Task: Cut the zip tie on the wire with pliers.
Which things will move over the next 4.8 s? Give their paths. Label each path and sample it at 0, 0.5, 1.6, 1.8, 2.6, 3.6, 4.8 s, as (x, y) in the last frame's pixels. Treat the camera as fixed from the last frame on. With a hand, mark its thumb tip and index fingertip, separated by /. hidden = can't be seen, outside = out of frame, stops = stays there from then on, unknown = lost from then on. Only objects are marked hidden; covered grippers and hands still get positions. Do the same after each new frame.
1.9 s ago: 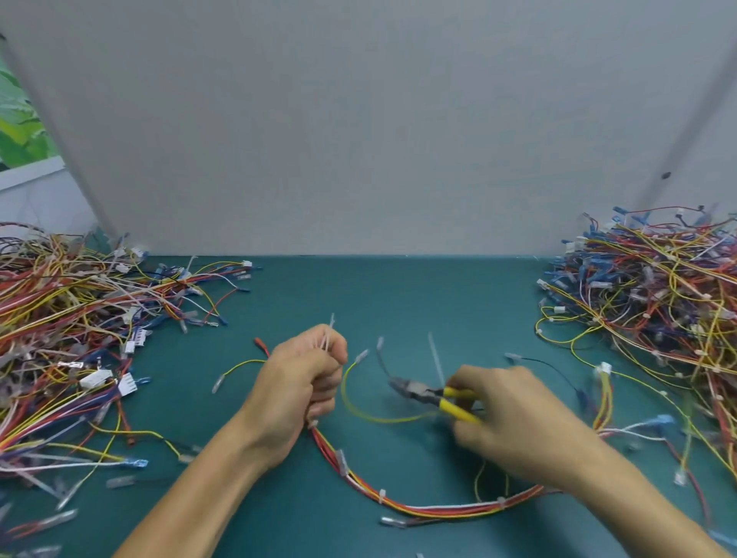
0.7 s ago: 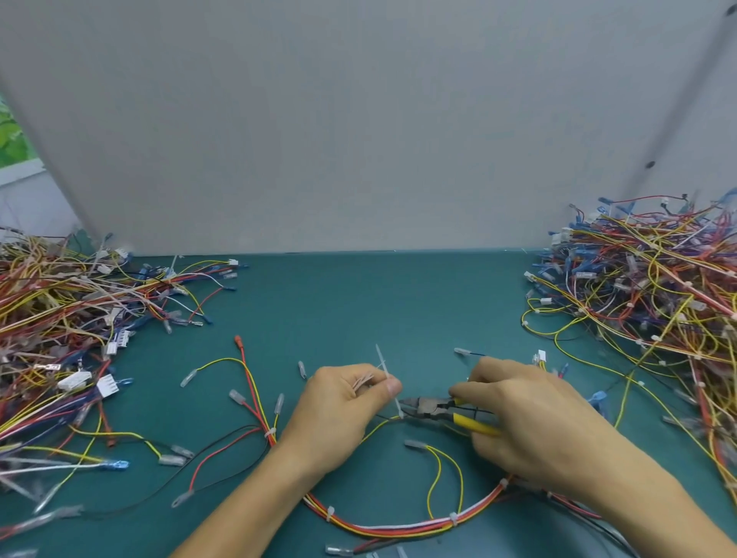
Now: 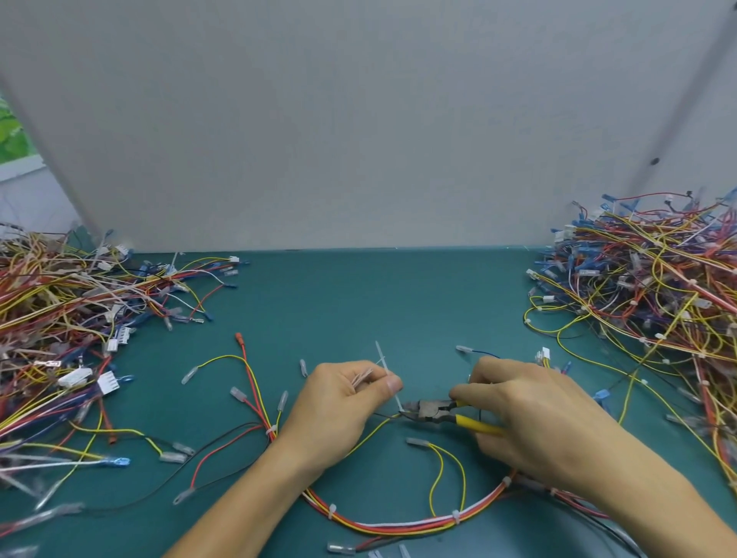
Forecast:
yellow-handled cutting pliers: (449, 414) (447, 415) (478, 367) (499, 353) (518, 380) (559, 222) (504, 263)
multicolored wire harness: (391, 529) (389, 529) (451, 520) (451, 520) (390, 529) (400, 339) (341, 284)
bunch of white zip tie offcuts: (362, 377) (361, 376) outside outside outside hidden hidden
left hand: (395, 376)/(396, 394) (397, 375)/(392, 393) (426, 532)/(445, 519) outside (314, 423)/(266, 462) (318, 261)/(314, 233) (215, 221)/(199, 211)
right hand: (469, 421)/(450, 394) (475, 430)/(467, 420) (477, 384)/(491, 379) (496, 369)/(507, 371) (515, 396)/(544, 393) (494, 245)/(514, 232) (451, 263)/(470, 248)

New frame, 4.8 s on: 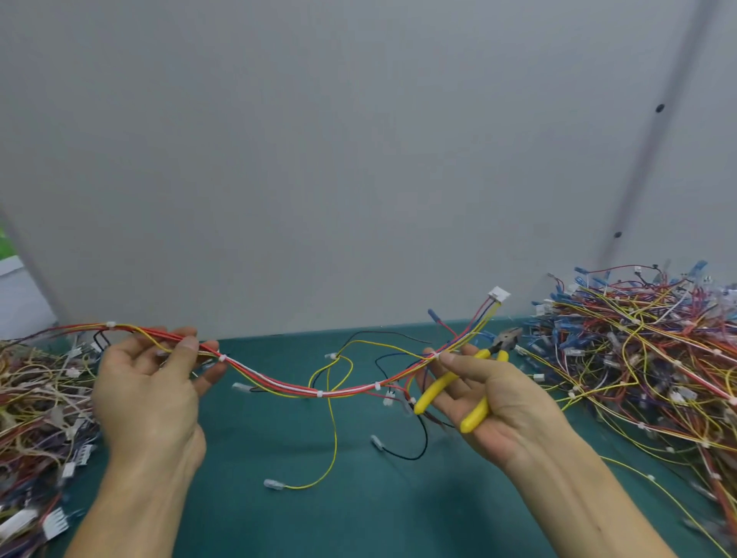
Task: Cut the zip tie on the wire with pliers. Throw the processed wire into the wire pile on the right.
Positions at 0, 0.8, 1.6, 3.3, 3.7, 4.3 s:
yellow-handled cutting pliers: (484, 359) (482, 338) (467, 330) hidden hidden (616, 248)
multicolored wire harness: (317, 394) (365, 473) (327, 437) hidden hidden outside
left hand: (186, 332)/(170, 325) (321, 373)/(310, 352) (342, 362)/(349, 349) (339, 294)/(352, 300) unknown
right hand: (430, 361)/(449, 342) (417, 364)/(439, 337) (431, 379)/(421, 350) unknown

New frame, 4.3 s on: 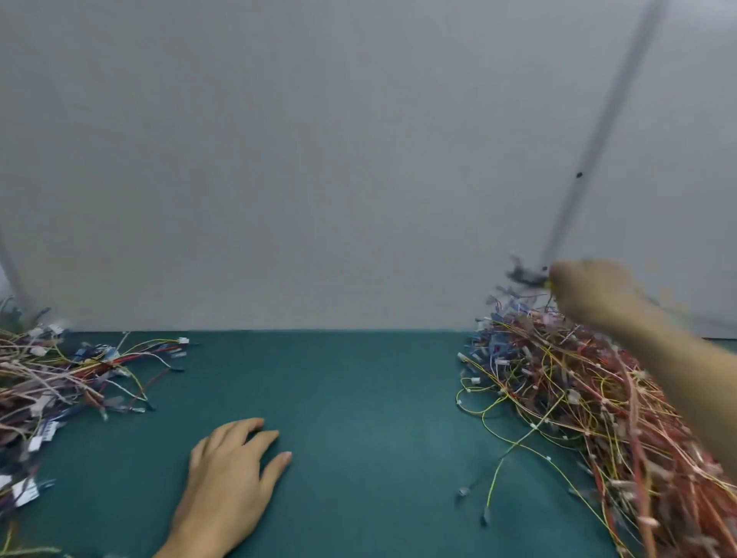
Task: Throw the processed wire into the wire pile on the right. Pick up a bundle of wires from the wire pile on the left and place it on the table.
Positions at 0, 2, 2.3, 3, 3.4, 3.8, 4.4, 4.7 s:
yellow-handled cutting pliers: (539, 278) hidden (439, 367) (422, 373) (401, 438) stops
multicolored wire harness: (628, 391) (480, 358) stops
multicolored wire harness: (86, 370) (86, 370) (86, 370) (86, 370) (86, 370) (98, 368) (89, 344) (114, 317)

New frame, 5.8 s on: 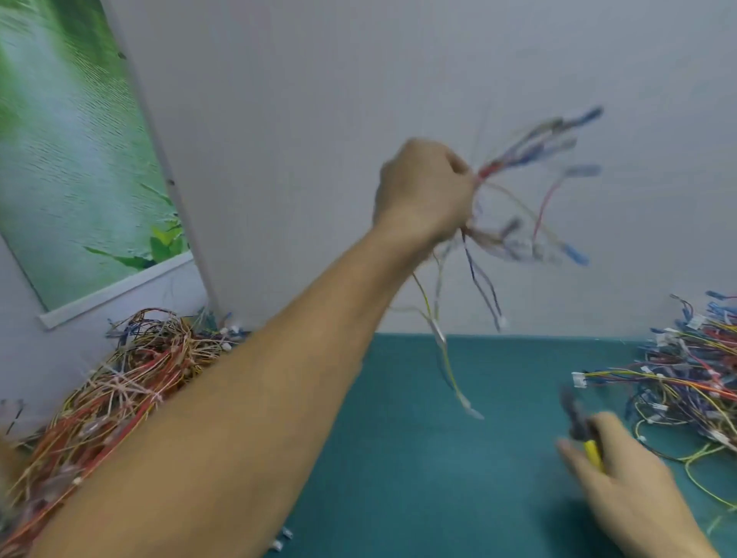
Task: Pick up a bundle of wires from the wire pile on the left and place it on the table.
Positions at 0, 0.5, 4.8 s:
yellow-handled cutting pliers: (587, 437) (640, 431) hidden
multicolored wire harness: (443, 247) (441, 482) hidden
left hand: (470, 183)/(472, 196) (577, 387)/(582, 390) (114, 483)/(106, 468)
right hand: (553, 429)/(571, 438) (599, 386)/(581, 392) unknown

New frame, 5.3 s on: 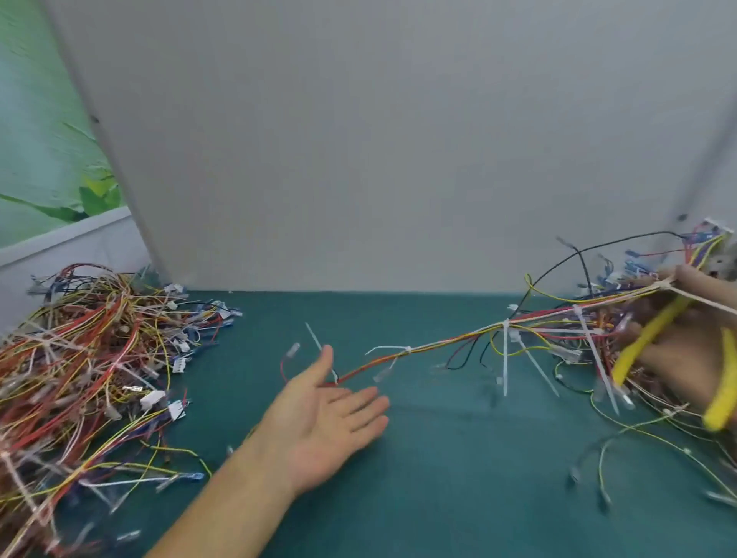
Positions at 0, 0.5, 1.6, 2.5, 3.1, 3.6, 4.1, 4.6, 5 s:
yellow-handled cutting pliers: hidden (571, 345) (565, 384) (561, 378) (528, 382) (554, 431) (618, 387) (630, 362) (702, 418)
multicolored wire harness: hidden (417, 469) (415, 393) (417, 449) (407, 495) (406, 466) (396, 448) (397, 450) (391, 451)
left hand: (338, 349)/(359, 390) (341, 328)/(347, 325) (308, 371)/(291, 355) (337, 385)/(324, 339) (342, 394)/(338, 347) (318, 394)/(312, 360) (297, 394)/(288, 363) (298, 397)/(289, 363) (285, 402)/(281, 366)

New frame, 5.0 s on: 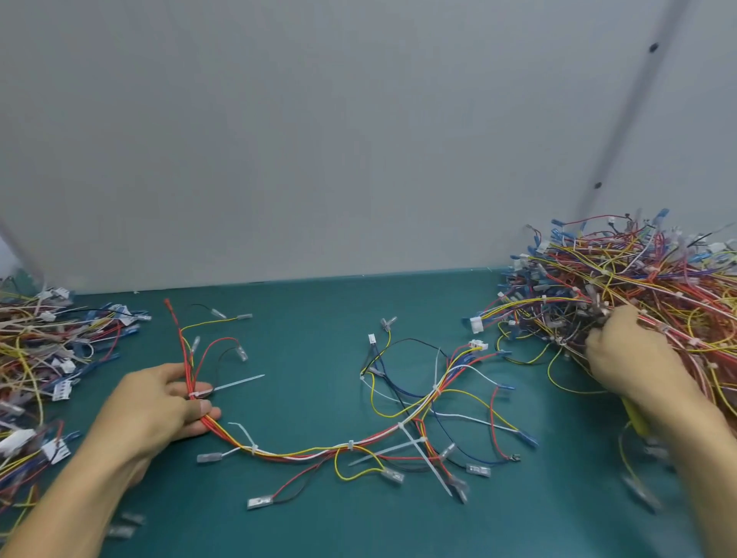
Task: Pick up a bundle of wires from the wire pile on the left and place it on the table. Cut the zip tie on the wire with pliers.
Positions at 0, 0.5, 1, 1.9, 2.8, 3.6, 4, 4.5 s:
yellow-handled cutting pliers: (622, 374) (527, 337) (422, 295) (368, 277) (596, 397) (548, 362) (585, 384) (679, 443)
multicolored wire harness: (334, 451) (333, 452) (331, 452) (379, 469) (353, 468) (345, 457) (359, 458) (357, 456)
left hand: (203, 418)/(198, 376) (202, 424)/(216, 378) (286, 362)/(284, 341) (384, 467)/(405, 443) (348, 456)/(371, 455) (358, 452)/(373, 439) (363, 449)/(389, 458) (365, 448)/(392, 454)
right hand: (597, 330)/(614, 335) (521, 351)/(523, 351) (403, 314)/(424, 303) (328, 292)/(328, 274) (608, 401)/(591, 393) (506, 327)/(516, 346) (583, 407)/(586, 404) (680, 473)/(671, 463)

